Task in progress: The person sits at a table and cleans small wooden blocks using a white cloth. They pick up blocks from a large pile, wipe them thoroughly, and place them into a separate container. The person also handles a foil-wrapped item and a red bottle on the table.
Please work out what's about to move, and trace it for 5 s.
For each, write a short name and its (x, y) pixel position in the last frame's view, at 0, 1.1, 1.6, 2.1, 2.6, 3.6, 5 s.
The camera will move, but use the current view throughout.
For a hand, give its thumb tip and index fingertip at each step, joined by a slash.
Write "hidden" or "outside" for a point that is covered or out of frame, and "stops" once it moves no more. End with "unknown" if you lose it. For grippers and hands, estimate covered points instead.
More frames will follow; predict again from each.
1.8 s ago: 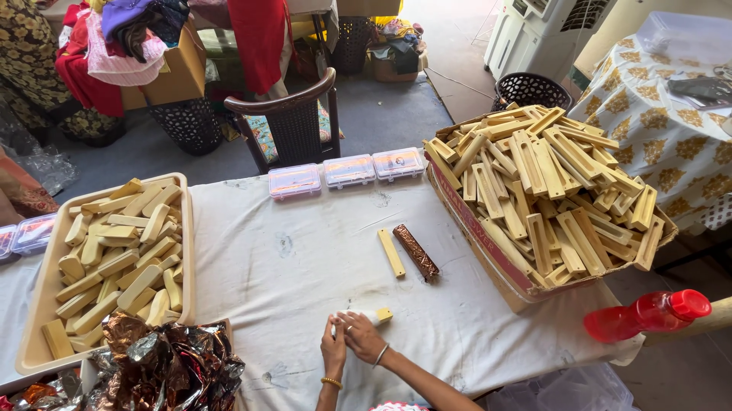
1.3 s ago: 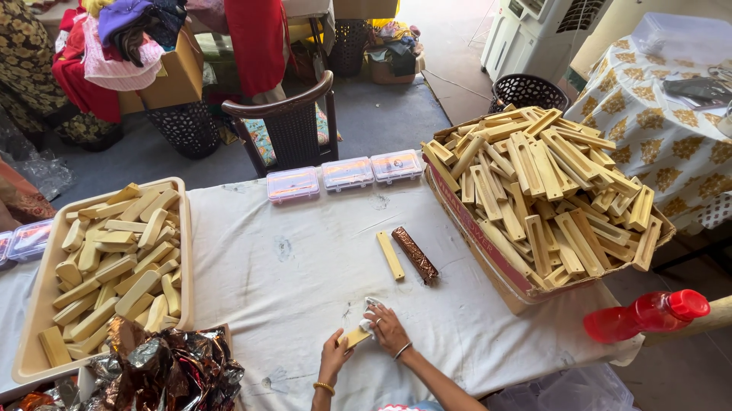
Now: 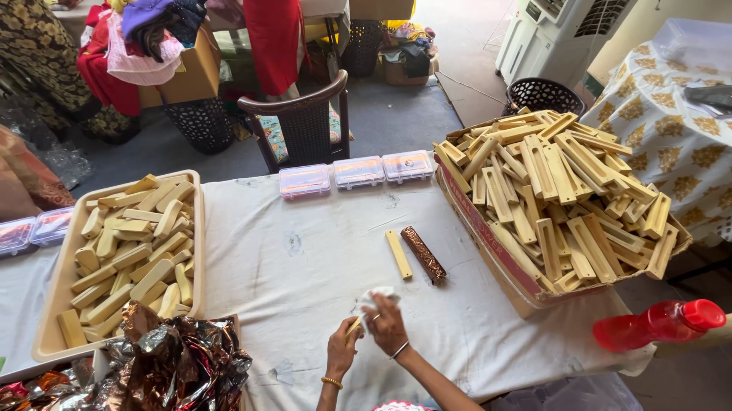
grooved wooden block: (365, 319) (383, 315) (382, 320) (380, 308) (383, 312) (385, 329) (344, 327)
white wiping cloth: (375, 300) (389, 296) (377, 319) (374, 320) (376, 321) (399, 308) (363, 340)
left hand: (356, 328)/(357, 318) (377, 326)/(385, 335) (374, 326)/(382, 344) (371, 327)/(378, 346) (378, 334)/(382, 351) (378, 340)/(385, 352) (345, 323)/(334, 310)
right hand: (364, 317)/(361, 308) (405, 284)/(390, 283) (378, 300)/(368, 311) (371, 302)/(369, 311) (380, 299)/(378, 309) (398, 292)/(395, 300) (358, 353)/(365, 342)

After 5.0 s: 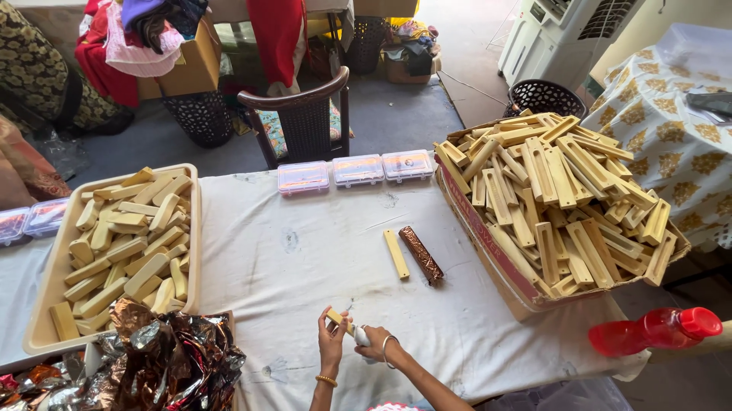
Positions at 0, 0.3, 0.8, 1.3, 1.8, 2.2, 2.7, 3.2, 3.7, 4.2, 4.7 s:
grooved wooden block: (342, 322) (351, 319) (353, 321) (370, 324) (378, 327) (376, 327) (380, 313) (375, 308) (377, 310) (381, 325) (383, 319)
white wiping cloth: (360, 336) (365, 331) (370, 337) (394, 313) (395, 318) (391, 310) (373, 321) (365, 325) (366, 319) (392, 305) (379, 310)
left hand: (343, 318)/(332, 305) (355, 319)/(347, 305) (351, 316)/(345, 303) (350, 320)/(349, 321) (362, 322)/(360, 329) (365, 326)/(370, 349) (367, 334)/(372, 336) (364, 334)/(368, 342) stops
right hand: (355, 348)/(362, 338) (354, 337)/(363, 329) (357, 340)/(363, 334) (384, 295)/(386, 302) (389, 295)/(389, 307) (386, 297)/(385, 302) (369, 303)/(370, 299) (365, 305)/(365, 312) (376, 300)/(373, 305) (395, 289)/(392, 293) (390, 293)/(389, 298)

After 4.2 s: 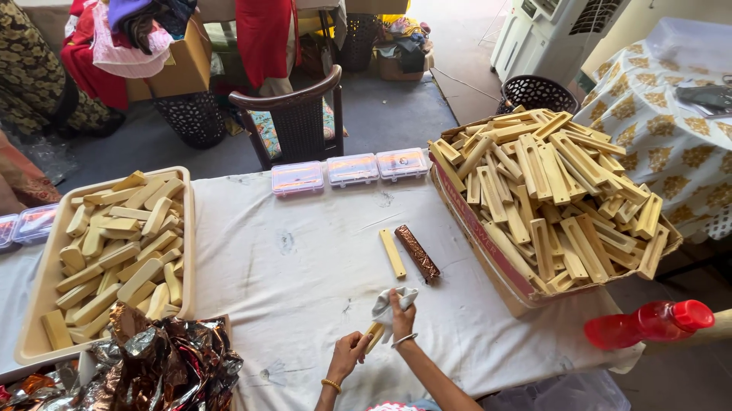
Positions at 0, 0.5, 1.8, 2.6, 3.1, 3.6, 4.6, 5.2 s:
grooved wooden block: (380, 326) (382, 320) (354, 308) (384, 328) (377, 326) (373, 312) (380, 321) (379, 322)
white wiping cloth: (390, 306) (377, 311) (361, 340) (385, 311) (382, 317) (374, 321) (386, 318) (385, 316)
left hand: (371, 334)/(368, 349) (367, 335)/(365, 346) (354, 339)/(360, 338) (375, 339)/(381, 344) (373, 338)/(377, 333) (371, 336)/(367, 319) (371, 345)/(371, 326) (373, 348)/(372, 334)
right hand: (393, 290)/(390, 294) (387, 294)/(387, 299) (364, 323)/(358, 309) (393, 302)/(390, 299) (392, 304)/(388, 305) (376, 311)/(378, 307) (390, 308)/(396, 301) (388, 313)/(399, 306)

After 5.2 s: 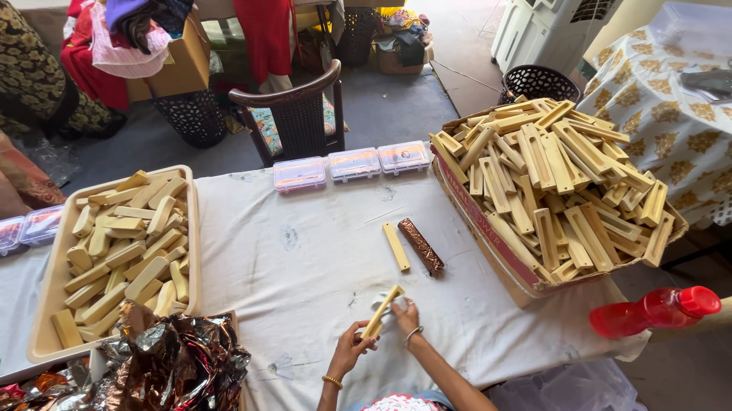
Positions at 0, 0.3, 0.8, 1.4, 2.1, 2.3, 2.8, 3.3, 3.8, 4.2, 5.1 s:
grooved wooden block: (381, 313) (379, 309) (382, 306) (352, 331) (362, 326) (365, 325) (359, 322) (360, 319) (358, 321) (361, 320) (364, 318)
white wiping cloth: (387, 307) (382, 322) (387, 315) (372, 346) (374, 317) (359, 318) (360, 311) (377, 309) (378, 310) (362, 308) (379, 304)
left hand: (375, 338)/(374, 325) (372, 334)/(368, 323) (379, 338)/(376, 328) (338, 321)/(328, 305) (360, 330)/(345, 320) (360, 331)/(346, 322) (354, 329)/(343, 314) (356, 329)/(345, 315) (355, 332)/(344, 318) (353, 333)/(345, 317) (357, 329)/(349, 315)
right hand: (390, 304)/(400, 297) (381, 311)/(390, 297) (390, 297)/(388, 296) (365, 325)/(365, 330) (368, 325)/(369, 323) (354, 327)/(355, 325) (356, 323)/(356, 321) (370, 318)/(369, 315) (378, 319)/(372, 313) (361, 328)/(353, 323) (374, 312)/(365, 305)

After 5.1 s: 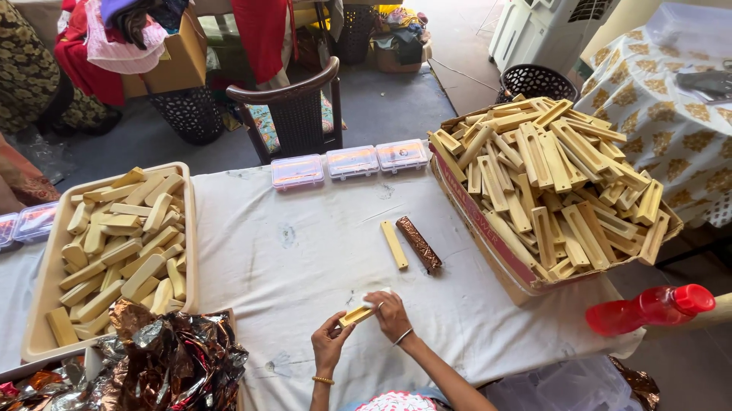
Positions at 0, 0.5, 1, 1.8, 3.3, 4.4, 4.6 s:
grooved wooden block: (360, 314) (358, 310) (374, 323) (376, 319) (370, 296) (377, 322) (378, 304)
white wiping cloth: (375, 300) (376, 294) (398, 314) (399, 306) (365, 304) (385, 300) (370, 314)
left hand: (354, 325)/(346, 311) (348, 324)/(339, 309) (359, 330)/(353, 317) (365, 329)/(356, 320) (364, 317)/(366, 324) (366, 326)/(373, 352) (362, 320)/(375, 344)
right hand: (370, 308)/(362, 301) (368, 306)/(361, 296) (404, 286)/(391, 304) (413, 281)/(398, 290) (390, 293)/(374, 289) (397, 279)/(389, 278) (374, 295)/(365, 293)

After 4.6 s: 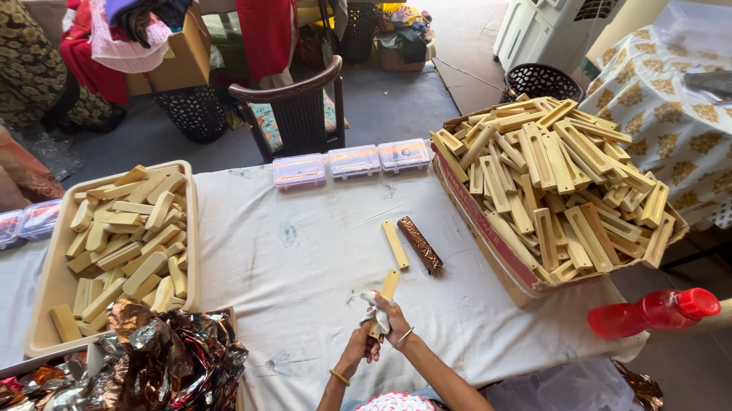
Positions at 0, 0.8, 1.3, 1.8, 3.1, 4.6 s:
grooved wooden block: (384, 303) (391, 313) (376, 297) (358, 314) (379, 332) (288, 300)
white wiping cloth: (376, 312) (386, 322) (370, 322) (371, 323) (394, 306) (388, 281)
left hand: (368, 317)/(380, 342) (366, 321)/(375, 347) (358, 322)/(364, 327) (365, 316)/(365, 308) (377, 340)/(378, 336) unknown
right hand: (380, 294)/(371, 291) (389, 290)/(390, 297) (363, 309)/(366, 307) (356, 332)/(356, 310) (387, 295)/(389, 294) (397, 274)/(395, 261)

